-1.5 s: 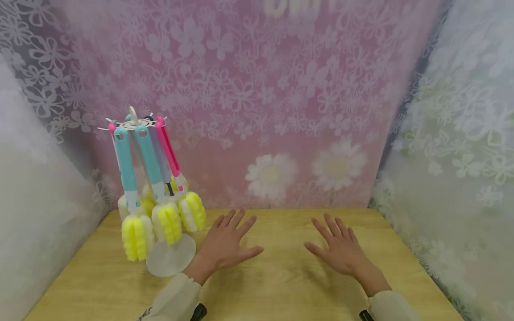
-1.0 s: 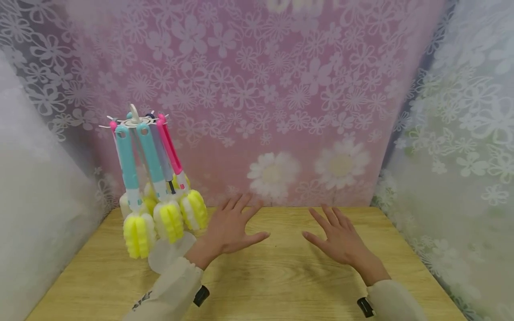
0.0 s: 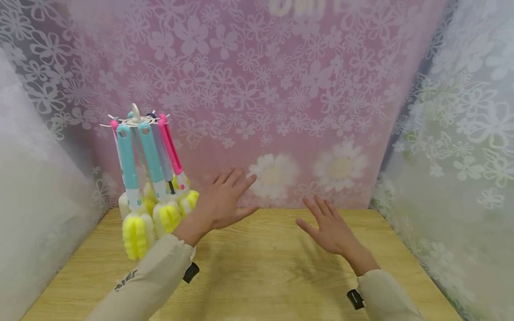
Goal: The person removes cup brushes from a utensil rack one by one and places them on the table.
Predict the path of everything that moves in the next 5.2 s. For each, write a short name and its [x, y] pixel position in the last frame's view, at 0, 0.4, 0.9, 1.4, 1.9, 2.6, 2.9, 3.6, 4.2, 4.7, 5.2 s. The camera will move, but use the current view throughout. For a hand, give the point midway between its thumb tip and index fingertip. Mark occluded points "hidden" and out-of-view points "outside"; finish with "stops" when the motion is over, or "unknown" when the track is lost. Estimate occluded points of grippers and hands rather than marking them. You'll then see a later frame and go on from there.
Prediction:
left hand: [263, 191] [266, 178] [262, 149] [225, 112] [182, 91] [154, 116] [158, 123] [157, 133] [158, 133] [158, 128] [156, 126]

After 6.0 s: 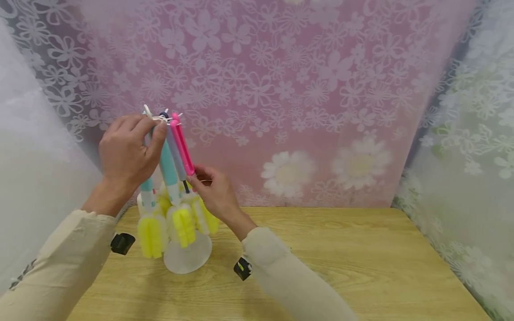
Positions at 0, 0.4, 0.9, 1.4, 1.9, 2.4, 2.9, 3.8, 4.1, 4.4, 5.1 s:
pink-handled yellow sponge brush: [192, 177] [193, 179] [197, 177] [213, 173] [240, 174] [258, 187] [259, 211] [251, 245] [249, 250] [249, 252] [246, 254]
right hand: [194, 174] [195, 175] [198, 174] [215, 168] [244, 166] [264, 176] [265, 196] [256, 228] [253, 233] [253, 236] [252, 239]

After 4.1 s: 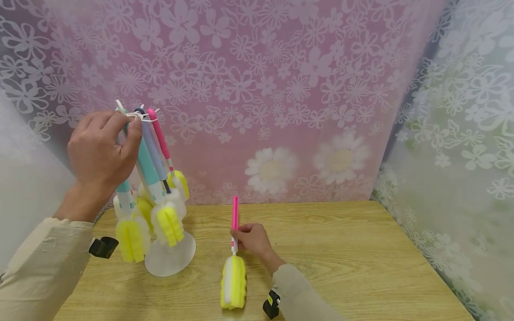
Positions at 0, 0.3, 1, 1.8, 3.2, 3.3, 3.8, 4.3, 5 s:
pink-handled yellow sponge brush: [234, 249] [233, 251] [231, 253] [229, 256] stops
right hand: [238, 231] [237, 234] [236, 237] [233, 240] [240, 234] [242, 229] [235, 202] [225, 196] [225, 195]

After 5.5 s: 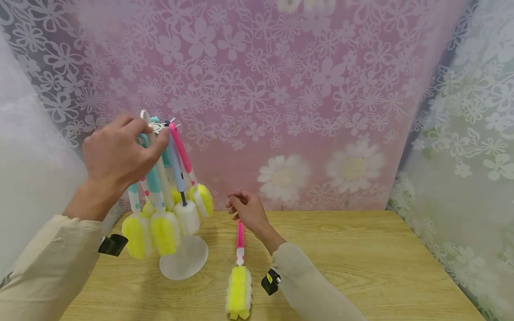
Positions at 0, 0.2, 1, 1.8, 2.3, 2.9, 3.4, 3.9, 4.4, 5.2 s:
pink-handled yellow sponge brush: [190, 173] [190, 173] [190, 173] [181, 170] [179, 169] [194, 170] [221, 176] [252, 195] [269, 226] [271, 254]
right hand: [235, 198] [234, 196] [215, 176] [185, 154] [185, 157] [201, 151] [230, 152] [259, 167] [277, 195] [277, 221]

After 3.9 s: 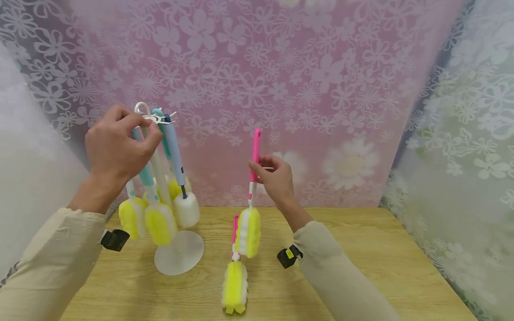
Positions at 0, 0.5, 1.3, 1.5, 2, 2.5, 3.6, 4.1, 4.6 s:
pink-handled yellow sponge brush: [251, 192] [266, 222] [268, 250] [266, 253] [258, 256] [258, 258] stops
right hand: [258, 163] [274, 191] [273, 217] [270, 220] [266, 223] [264, 225] [259, 231] [261, 232] [267, 230]

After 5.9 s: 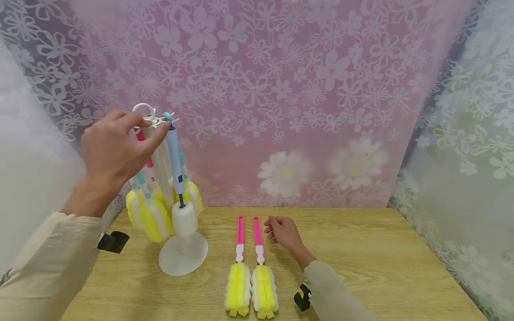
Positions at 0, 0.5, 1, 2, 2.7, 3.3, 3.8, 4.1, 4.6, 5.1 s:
blue-handled white sponge brush: [178, 182] [178, 182] [178, 182] [176, 177] [225, 165] [283, 186] [291, 228] [289, 244] [287, 254] [285, 260]
right hand: [272, 220] [245, 208] [198, 182] [182, 170] [234, 156] [290, 168] [295, 207] [293, 221] [289, 232] [287, 238]

